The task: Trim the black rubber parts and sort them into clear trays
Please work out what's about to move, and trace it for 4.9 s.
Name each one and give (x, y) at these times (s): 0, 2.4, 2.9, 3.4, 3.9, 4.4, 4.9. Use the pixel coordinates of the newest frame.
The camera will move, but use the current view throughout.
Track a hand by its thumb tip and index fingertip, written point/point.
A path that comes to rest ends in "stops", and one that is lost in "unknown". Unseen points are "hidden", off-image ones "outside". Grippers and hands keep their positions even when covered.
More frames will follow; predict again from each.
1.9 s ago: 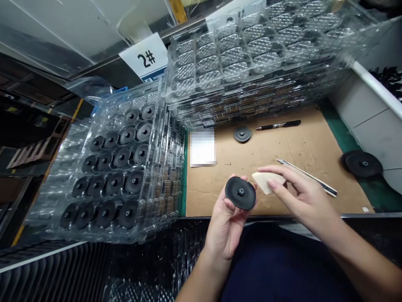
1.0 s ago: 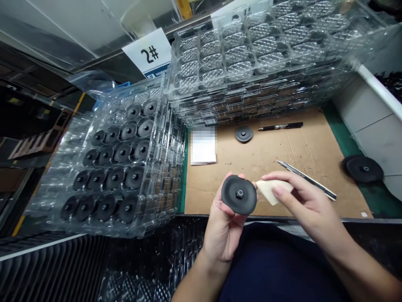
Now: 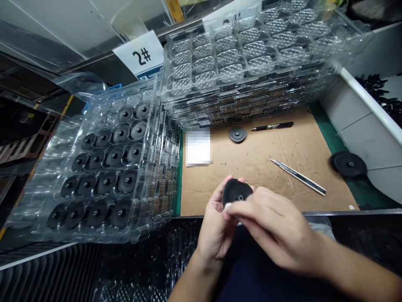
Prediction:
black rubber disc: (237, 194) (221, 202) (222, 198) (222, 194) (222, 190) (223, 185) (230, 207)
cream wedge sponge: hidden (252, 202) (236, 193) (211, 179) (252, 174) (253, 177) (253, 180)
left hand: (239, 203)/(233, 179) (204, 213)/(220, 183) unknown
right hand: (249, 214)/(231, 206) (255, 191)/(248, 188) (232, 191)/(217, 186) (231, 189)/(217, 184) (251, 181)/(244, 171) (229, 204)/(214, 197) (255, 179)/(245, 174)

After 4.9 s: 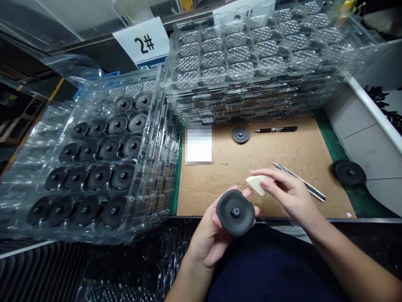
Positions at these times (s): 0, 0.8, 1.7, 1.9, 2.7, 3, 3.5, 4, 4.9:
black rubber disc: (236, 212) hidden (230, 209) (230, 204) (246, 203) (231, 107) (342, 39) (339, 44) (339, 44)
cream wedge sponge: (257, 184) (223, 206) (239, 186) stops
right hand: (260, 184)/(249, 178) (249, 208)/(232, 206) (246, 186)/(237, 181) (256, 194)/(247, 190) (266, 204)/(259, 213) (279, 175)/(275, 166) (286, 176)/(277, 168) unknown

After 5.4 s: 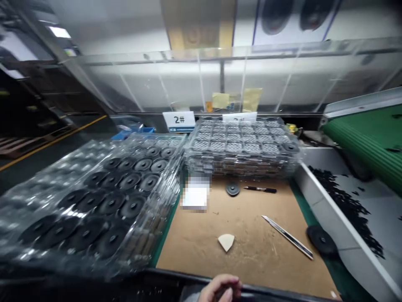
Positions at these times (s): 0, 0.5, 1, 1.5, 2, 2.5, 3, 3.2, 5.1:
cream wedge sponge: (226, 242) (226, 242) (226, 242) (224, 242) (220, 242) (225, 235) (230, 229) (253, 259) (234, 236)
black rubber disc: (363, 185) (279, 239) (236, 251) (206, 223) (218, 226) (232, 241) (235, 249) (233, 246) (234, 238)

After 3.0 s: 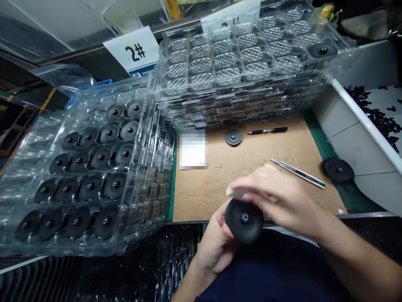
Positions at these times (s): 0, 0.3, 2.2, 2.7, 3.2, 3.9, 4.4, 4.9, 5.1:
cream wedge sponge: (234, 192) (261, 205) (240, 199) hidden hidden (235, 184) (238, 213) (266, 196) (275, 190)
black rubber disc: (244, 219) (240, 217) (241, 204) hidden hidden (235, 195) (232, 197) (235, 202) (238, 206)
left hand: (235, 230)/(247, 198) (226, 227)/(243, 192) (233, 212)/(245, 186) unknown
right hand: (250, 197)/(235, 194) (256, 206)/(248, 203) (261, 203)/(245, 195) (238, 202)/(224, 202) (239, 193)/(223, 195) (249, 186)/(238, 173) (248, 217)/(232, 212) unknown

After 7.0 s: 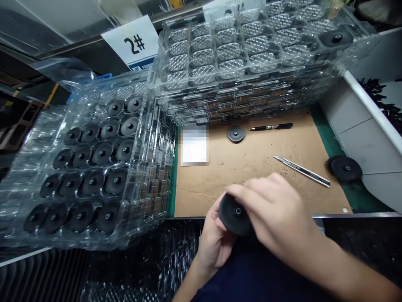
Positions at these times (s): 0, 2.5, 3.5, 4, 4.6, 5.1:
cream wedge sponge: hidden (259, 199) (226, 240) (218, 242) (259, 198) (260, 203)
black rubber disc: (236, 213) (231, 205) (218, 217) (218, 219) (221, 217) (238, 218)
left hand: (224, 216)/(235, 200) (211, 201)/(237, 189) (214, 230)/(212, 191) (215, 240)/(211, 194) (223, 233)/(199, 195) (253, 233)/(207, 204)

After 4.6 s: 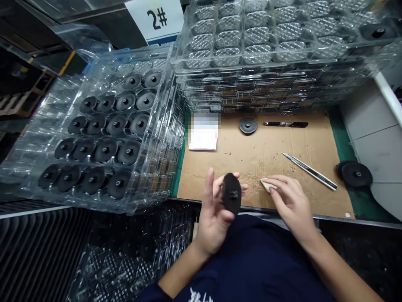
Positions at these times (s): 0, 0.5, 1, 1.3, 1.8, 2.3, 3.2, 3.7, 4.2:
silver utility knife: (311, 171) (309, 172) (280, 205) (272, 205) (268, 204) (262, 225) (278, 200) (288, 206) (292, 202)
black rubber disc: (231, 194) (247, 199) (226, 188) (226, 189) (224, 189) (223, 188) (240, 198) (242, 199) (244, 199)
left hand: (232, 209)/(212, 171) (257, 217)/(221, 179) (241, 199)/(201, 173) (239, 199)/(205, 178) (239, 199)/(202, 178) (238, 199)/(202, 178) (250, 206)/(234, 193) (253, 209)/(231, 191) (254, 216)/(224, 184)
right hand: (271, 191)/(263, 184) (293, 171)/(295, 162) (272, 202)/(262, 189) (267, 204)/(255, 190) (266, 205)/(253, 191) (263, 216)/(247, 204) (257, 200)/(256, 208) (259, 203)/(257, 211) (267, 201)/(267, 210)

